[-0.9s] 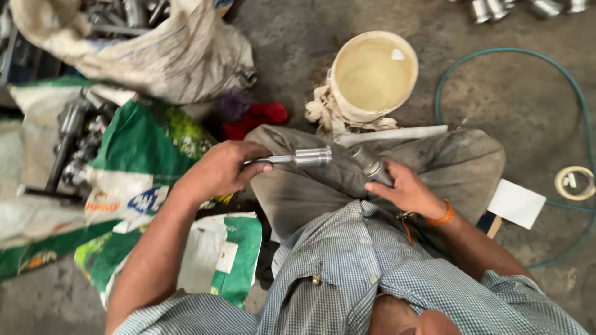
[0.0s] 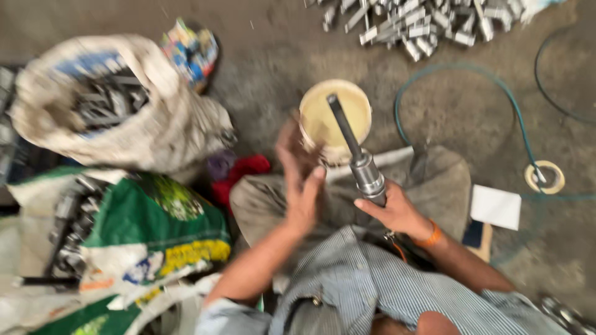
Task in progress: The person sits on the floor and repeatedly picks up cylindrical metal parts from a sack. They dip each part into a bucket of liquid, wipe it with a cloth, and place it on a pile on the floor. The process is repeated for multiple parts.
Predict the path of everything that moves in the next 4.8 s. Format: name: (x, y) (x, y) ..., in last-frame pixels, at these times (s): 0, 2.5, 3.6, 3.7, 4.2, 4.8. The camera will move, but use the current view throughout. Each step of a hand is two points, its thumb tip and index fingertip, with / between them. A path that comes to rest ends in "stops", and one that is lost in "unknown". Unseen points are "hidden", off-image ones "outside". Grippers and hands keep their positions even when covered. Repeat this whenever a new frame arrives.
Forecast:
steel cylindrical part with shaft: (359, 160) (385, 150) (444, 126) (447, 125) (382, 147) (360, 144)
teal air hose with metal fitting and orange valve: (375, 195) (392, 190) (428, 161) (431, 161) (396, 184) (374, 177)
left hand: (325, 166)/(302, 122) (214, 262)/(156, 188) (405, 233)/(406, 218) (408, 217)/(406, 207) (380, 178)/(404, 178) (372, 160)/(387, 166)
right hand: (359, 207)/(361, 197) (373, 194)/(383, 188) (414, 160)/(418, 167) (416, 161)/(419, 166) (390, 199)/(390, 200) (377, 207)/(376, 173)

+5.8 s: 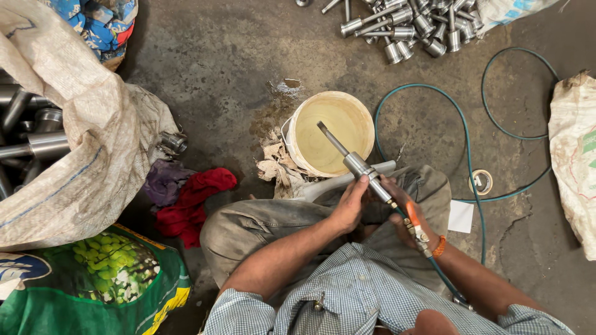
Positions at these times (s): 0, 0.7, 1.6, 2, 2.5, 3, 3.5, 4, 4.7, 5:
steel cylindrical part with shaft: (350, 158) (346, 142) (332, 137) (331, 136) (342, 141) (341, 161) (402, 187) (346, 163) (374, 191) (363, 186)
teal air hose with metal fitting and orange valve: (378, 188) (382, 158) (365, 146) (364, 145) (378, 159) (365, 198) (397, 226) (358, 184) (379, 220) (376, 215)
left hand: (364, 176)/(380, 175) (367, 173)/(375, 157) (364, 169)/(371, 158) (363, 169)/(369, 155) (349, 153)/(375, 156) (344, 155)/(356, 167) (429, 227)/(437, 213) (379, 159)/(371, 153) (394, 221)/(388, 175) (373, 181)/(358, 147)
right hand: (390, 219)/(384, 182) (421, 161)/(390, 152) (394, 139)/(369, 140) (392, 139)/(369, 139) (412, 166)/(380, 156) (396, 229)/(398, 218) (424, 226)/(385, 229) (343, 204)/(345, 197) (376, 233)/(361, 228) (366, 226)/(361, 204)

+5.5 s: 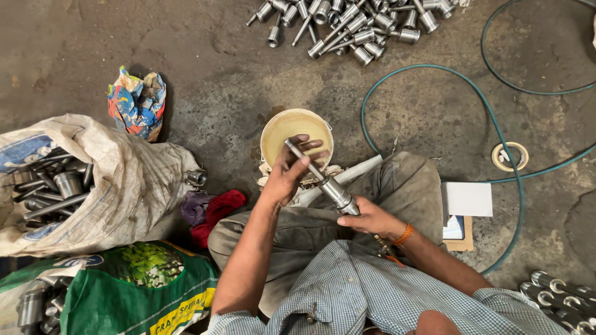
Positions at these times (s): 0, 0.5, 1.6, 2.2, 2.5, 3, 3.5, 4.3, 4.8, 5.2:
steel cylindrical part with shaft: (326, 182) (336, 176) hidden hidden hidden hidden hidden hidden hidden hidden
steel cylindrical part with shaft: hidden hidden hidden hidden hidden hidden outside (283, 246) (308, 241) (307, 236)
teal air hose with metal fitting and orange valve: (351, 210) (359, 205) (380, 166) (396, 152) (393, 147) (391, 162) (367, 175) (349, 243) (350, 254) (350, 245)
left hand: (309, 159)/(303, 146) (318, 151)/(321, 142) (323, 41)/(318, 32) (235, 302)/(231, 302) outside (192, 327)/outside outside (244, 243)/(243, 243) (271, 243)/(280, 234) (264, 215)/(260, 211)
right hand: (338, 223)/(341, 215) (346, 218)/(353, 214) (374, 178)/(371, 175) (393, 158)/(396, 164) (391, 155)/(397, 162) (385, 171)/(390, 174) (363, 190)/(363, 185) (338, 262)/(331, 237) (344, 273)/(344, 267) (341, 263)/(341, 245)

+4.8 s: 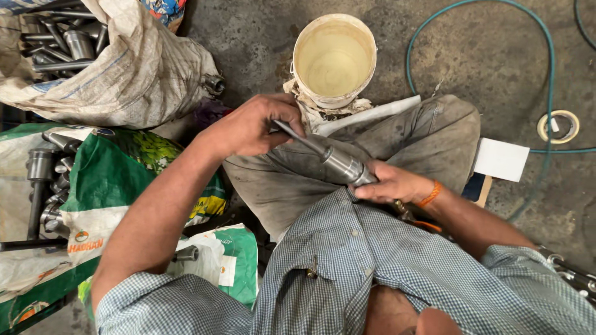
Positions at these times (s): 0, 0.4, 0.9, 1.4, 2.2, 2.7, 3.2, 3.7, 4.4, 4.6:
steel cylindrical part with shaft: (329, 154) (327, 152) (331, 147) (342, 109) (394, 71) (439, 62) (365, 97) (351, 98) (344, 91) (345, 89)
teal air hose with metal fitting and orange valve: (367, 180) (367, 174) (366, 173) (366, 147) (400, 120) (425, 111) (381, 136) (369, 135) (364, 125) (366, 122)
left hand: (292, 144)/(304, 135) (288, 117)/(284, 112) (287, 114)/(283, 115) (285, 105)/(310, 82) (365, 116)/(354, 89) (407, 153)/(396, 147) (376, 107)/(390, 128) (363, 103)/(376, 118) (356, 95)/(377, 114) (355, 93)/(381, 109)
right hand: (357, 196)/(356, 193) (354, 188)/(357, 173) (353, 187)/(355, 173) (351, 157)/(360, 137) (380, 130)/(383, 126) (408, 115)/(412, 116) (383, 143)/(375, 150) (373, 162)/(372, 132) (364, 152)/(367, 119) (366, 150)/(372, 116)

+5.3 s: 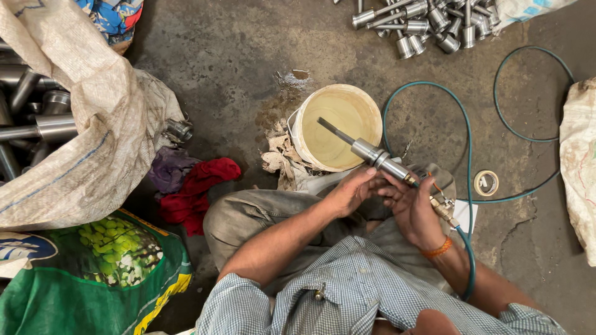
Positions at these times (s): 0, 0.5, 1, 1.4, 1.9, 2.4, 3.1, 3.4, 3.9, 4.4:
steel cylindrical part with shaft: (358, 145) (349, 137) (345, 135) (344, 134) (344, 134) (344, 144) (404, 178) (367, 159) (375, 170) (370, 176)
teal air hose with metal fitting and orange valve: (394, 169) (385, 155) (378, 150) (377, 150) (378, 151) (367, 186) (397, 216) (370, 189) (376, 194) (376, 205)
left hand: (372, 169)/(389, 169) (379, 179)/(393, 178) (377, 179)/(392, 176) (377, 178)/(390, 175) (371, 174)/(387, 176) (349, 143)/(363, 155) (427, 212)/(442, 183) (401, 167)/(393, 160) (392, 201)/(389, 169) (381, 208)/(382, 172)
right hand: (433, 178)/(391, 169) (425, 159)/(384, 157) (412, 153)/(380, 151) (409, 151)/(380, 149) (412, 157)/(381, 151) (383, 220)/(390, 204) (406, 218)/(377, 220) (356, 198)/(357, 190) (368, 206)/(358, 196) (375, 209)/(362, 210)

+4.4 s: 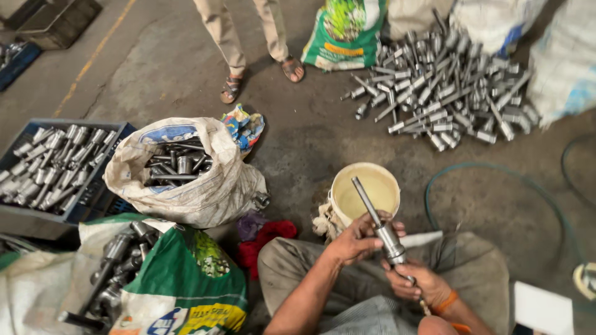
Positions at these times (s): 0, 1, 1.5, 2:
steel cylindrical part with shaft: (383, 228) (415, 211) (407, 136) (407, 83)
teal air hose with metal fitting and orange valve: (399, 263) (423, 246) (435, 236) (430, 238)
left hand: (379, 244)/(385, 220) (396, 222)/(379, 197) (419, 138)/(411, 136) (419, 84)/(402, 71)
right hand: (398, 266)/(387, 268) (406, 249)/(411, 233) (422, 240)/(425, 241) (418, 242)/(423, 246)

